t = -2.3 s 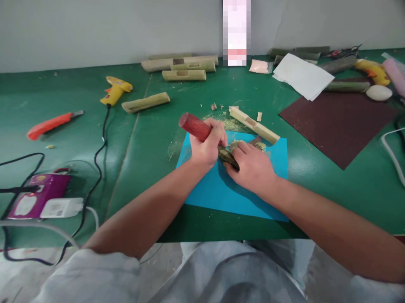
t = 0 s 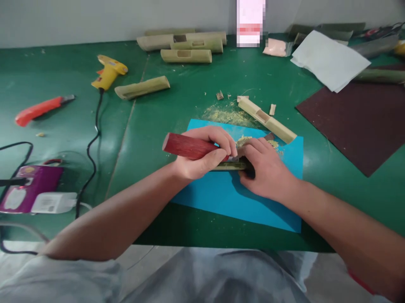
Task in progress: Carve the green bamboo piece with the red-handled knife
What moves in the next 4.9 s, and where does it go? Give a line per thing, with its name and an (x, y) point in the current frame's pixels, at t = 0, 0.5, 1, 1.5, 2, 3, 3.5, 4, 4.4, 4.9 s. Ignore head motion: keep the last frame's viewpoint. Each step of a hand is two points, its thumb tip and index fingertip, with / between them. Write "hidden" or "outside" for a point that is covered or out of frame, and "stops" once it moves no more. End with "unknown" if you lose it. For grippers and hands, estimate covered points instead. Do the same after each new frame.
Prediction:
red-handled carving knife: (201, 150) (206, 149) (203, 159) (194, 165) (188, 160) (202, 160) (194, 161) (182, 151) (202, 160) (190, 165)
left hand: (229, 156)/(230, 157) (238, 158)/(234, 160) (238, 165)/(234, 169) (233, 169)/(226, 170) (220, 160)/(221, 165) (237, 170)/(231, 166) (235, 164)/(226, 169) (216, 149)/(212, 157) (239, 168)/(234, 167) (231, 161)/(221, 167)
right hand: (243, 168)/(236, 162) (243, 167)/(237, 162) (236, 170)/(236, 165) (233, 167)/(237, 165) (233, 167)/(236, 164) (233, 167)/(238, 166) stops

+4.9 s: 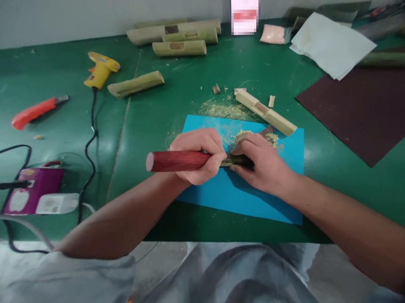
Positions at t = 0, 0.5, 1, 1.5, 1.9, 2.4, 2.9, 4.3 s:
red-handled carving knife: (188, 161) (200, 158) (197, 158) (198, 157) (199, 157) (189, 161) (188, 151) (179, 154)
left hand: (230, 155)/(220, 162) (238, 161)/(232, 161) (238, 158)/(229, 162) unknown

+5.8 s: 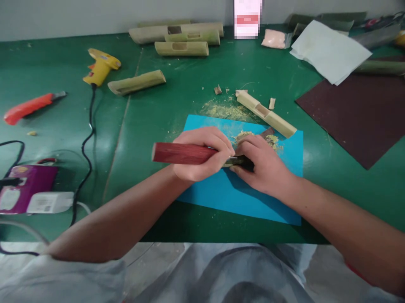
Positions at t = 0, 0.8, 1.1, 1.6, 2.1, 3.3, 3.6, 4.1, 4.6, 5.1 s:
red-handled carving knife: hidden (203, 161) (192, 165) (200, 157) (203, 157) (202, 154) (192, 163) (200, 157) (193, 161) (199, 158)
green bamboo piece: (234, 162) (242, 162) (233, 162) (238, 162) (242, 162) (241, 162) (233, 162) (240, 162) (234, 162) (239, 162)

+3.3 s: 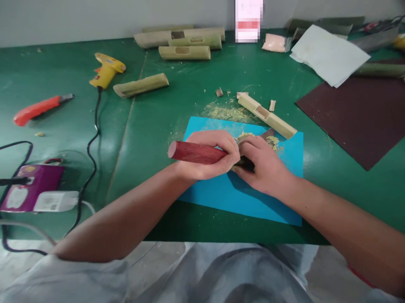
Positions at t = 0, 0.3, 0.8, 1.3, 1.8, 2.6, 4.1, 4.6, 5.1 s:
red-handled carving knife: (204, 154) (194, 162) (202, 157) (196, 161) (201, 158) (193, 162) (189, 147) (187, 150) (185, 148)
green bamboo piece: (242, 162) (234, 162) (241, 162) (235, 162) (240, 162) (233, 162) (230, 161) stops
left hand: (239, 158)/(234, 162) (229, 155)/(224, 164) (238, 157)/(236, 163) (232, 156)/(225, 165) (237, 157)/(234, 162) (229, 157)/(222, 166) (169, 125)/(204, 145) (174, 144)/(205, 148) (169, 129)/(203, 147)

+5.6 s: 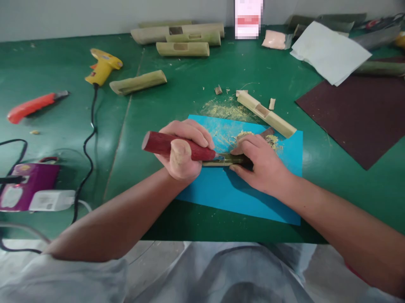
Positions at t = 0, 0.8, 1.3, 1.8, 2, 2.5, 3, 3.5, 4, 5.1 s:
left hand: (168, 135)/(205, 148) (165, 129)/(202, 146) (162, 122)/(202, 141) (165, 124)/(200, 145) (163, 125)/(201, 144) (163, 120)/(200, 144) (171, 127)/(205, 142) (169, 126)/(203, 143) (175, 128)/(205, 147) (170, 127)/(201, 147)

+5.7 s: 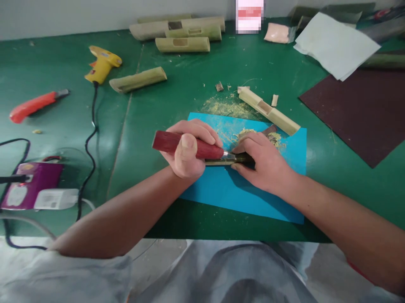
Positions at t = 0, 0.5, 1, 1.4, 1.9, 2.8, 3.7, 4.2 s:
red-handled carving knife: (194, 148) (186, 147) (186, 147) (186, 147) (189, 146) (192, 147) (203, 151) (203, 156)
left hand: (181, 127)/(209, 146) (179, 125)/(201, 146) unknown

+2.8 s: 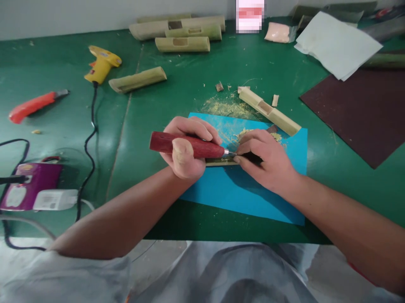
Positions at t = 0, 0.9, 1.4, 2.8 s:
red-handled carving knife: (192, 148) (203, 152) (203, 157) (207, 162)
green bamboo piece: (229, 161) (232, 161) (235, 162) (248, 161)
left hand: (172, 131)/(209, 142) (205, 150)/(224, 145) (205, 156)/(216, 148) (243, 165)/(240, 167)
right hand: (236, 156)/(235, 160) (236, 164)/(234, 157) stops

